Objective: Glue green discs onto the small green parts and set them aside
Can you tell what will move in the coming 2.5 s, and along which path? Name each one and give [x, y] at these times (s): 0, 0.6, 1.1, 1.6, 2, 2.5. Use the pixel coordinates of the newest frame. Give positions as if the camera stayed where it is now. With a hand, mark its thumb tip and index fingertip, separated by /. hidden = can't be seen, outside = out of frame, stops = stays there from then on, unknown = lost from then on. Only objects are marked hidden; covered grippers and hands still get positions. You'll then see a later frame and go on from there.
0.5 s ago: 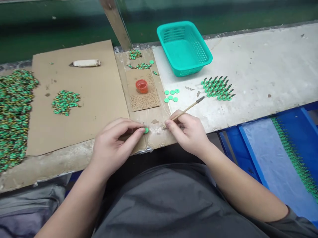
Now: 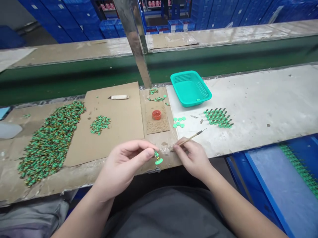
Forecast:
wooden-handled glue brush: [189, 139] [240, 165] [260, 167] [257, 157] [291, 192] [198, 136]
green disc: [159, 161] [217, 127] hidden hidden hidden hidden
small green and gold figure: [157, 155] [216, 124] hidden hidden hidden hidden
green disc: [184, 118] hidden hidden [182, 122] [171, 132] [154, 147]
left hand: [162, 147]/[159, 152] [218, 124]/[213, 126] [221, 119]/[217, 120] [184, 116]/[181, 116] [171, 136]/[165, 139] [153, 148]/[153, 148]
right hand: [175, 145]/[175, 153] [224, 164]/[220, 169] [246, 164]/[242, 170] [249, 165]/[254, 140] [269, 186]/[267, 180] [198, 123]/[196, 139]

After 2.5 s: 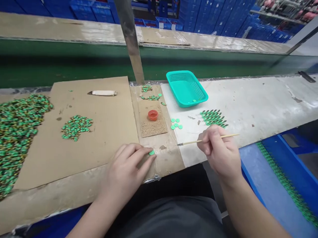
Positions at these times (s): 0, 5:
wooden-handled glue brush: [206, 139] [165, 151]
right hand: [208, 126]/[201, 142] [150, 154]/[146, 156]

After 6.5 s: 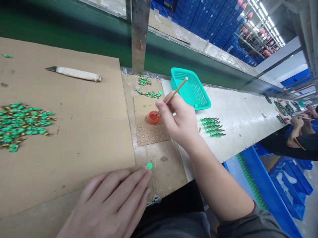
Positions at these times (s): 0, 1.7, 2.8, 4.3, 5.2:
wooden-handled glue brush: [172, 97] [188, 161] [187, 159] [184, 183] [185, 185]
right hand: [156, 102]/[164, 114] [165, 164]/[165, 170] [166, 163]/[166, 169] [166, 179]/[163, 181] [168, 181]/[164, 185]

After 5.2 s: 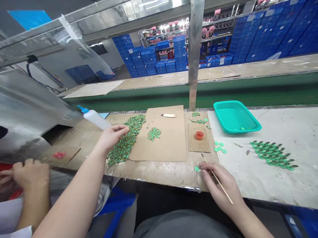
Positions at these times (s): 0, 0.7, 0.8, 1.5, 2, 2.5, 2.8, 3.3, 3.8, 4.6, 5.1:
wooden-handled glue brush: [217, 178] [219, 170] [221, 170] [225, 167] [222, 160] [224, 158] [222, 161] [225, 161] [215, 159] [221, 153] [217, 150]
small green and gold figure: hidden [196, 171] [199, 172] [195, 164] [199, 163] stops
left hand: [131, 123]/[128, 128] [190, 179]/[201, 184] [191, 178]/[200, 180] [196, 163]/[190, 164] [197, 163]/[198, 164] [197, 163]/[199, 164] [198, 164]/[200, 165] [199, 165]/[199, 166] [200, 164]/[199, 167] [199, 165]/[199, 167] [199, 167]/[199, 166]
right hand: [204, 170]/[201, 172] [196, 176]/[205, 170] [198, 176]/[206, 171] [227, 166]/[216, 154] [218, 166]/[215, 169] [217, 165]/[216, 170] [217, 166]/[215, 170] [214, 167]/[213, 171] [204, 162]/[203, 169] [206, 158]/[209, 167] [203, 160]/[211, 170]

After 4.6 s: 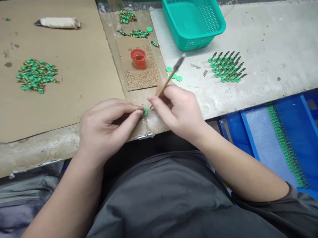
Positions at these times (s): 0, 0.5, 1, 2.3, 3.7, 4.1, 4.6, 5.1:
wooden-handled glue brush: [167, 81] [162, 79] [152, 82] [189, 96] [192, 104] [244, 126] [257, 124] [256, 112]
green disc: [145, 112] [146, 112] hidden [138, 126] [148, 107] [215, 79] hidden hidden
small green and gold figure: [143, 111] [142, 111] [144, 113] [127, 114] [146, 101] [220, 73] hidden hidden
left hand: [140, 112]/[142, 114] [143, 114]/[142, 113] [141, 113]/[141, 114] [129, 94]/[131, 120] [145, 95]/[137, 103] [225, 71]/[212, 79] [222, 54]/[209, 60] [175, 76]/[172, 81]
right hand: [145, 96]/[153, 109] [142, 101]/[158, 113] [135, 109]/[146, 116] [167, 102]/[168, 112] [173, 106]/[172, 114] [230, 123]/[223, 130] [247, 121]/[239, 128] [266, 117]/[238, 118]

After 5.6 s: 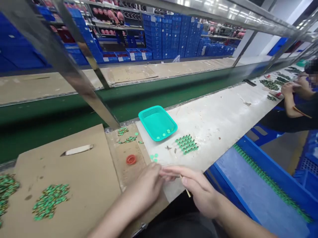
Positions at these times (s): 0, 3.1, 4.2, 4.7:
wooden-handled glue brush: [184, 182] [146, 217] [141, 187] [130, 147]
left hand: [160, 177]/[157, 181] [138, 233]/[144, 213] [136, 232]/[142, 209] unknown
right hand: [178, 180]/[161, 172] [132, 211]/[131, 215] [135, 188]/[133, 192] [123, 156]/[131, 161]

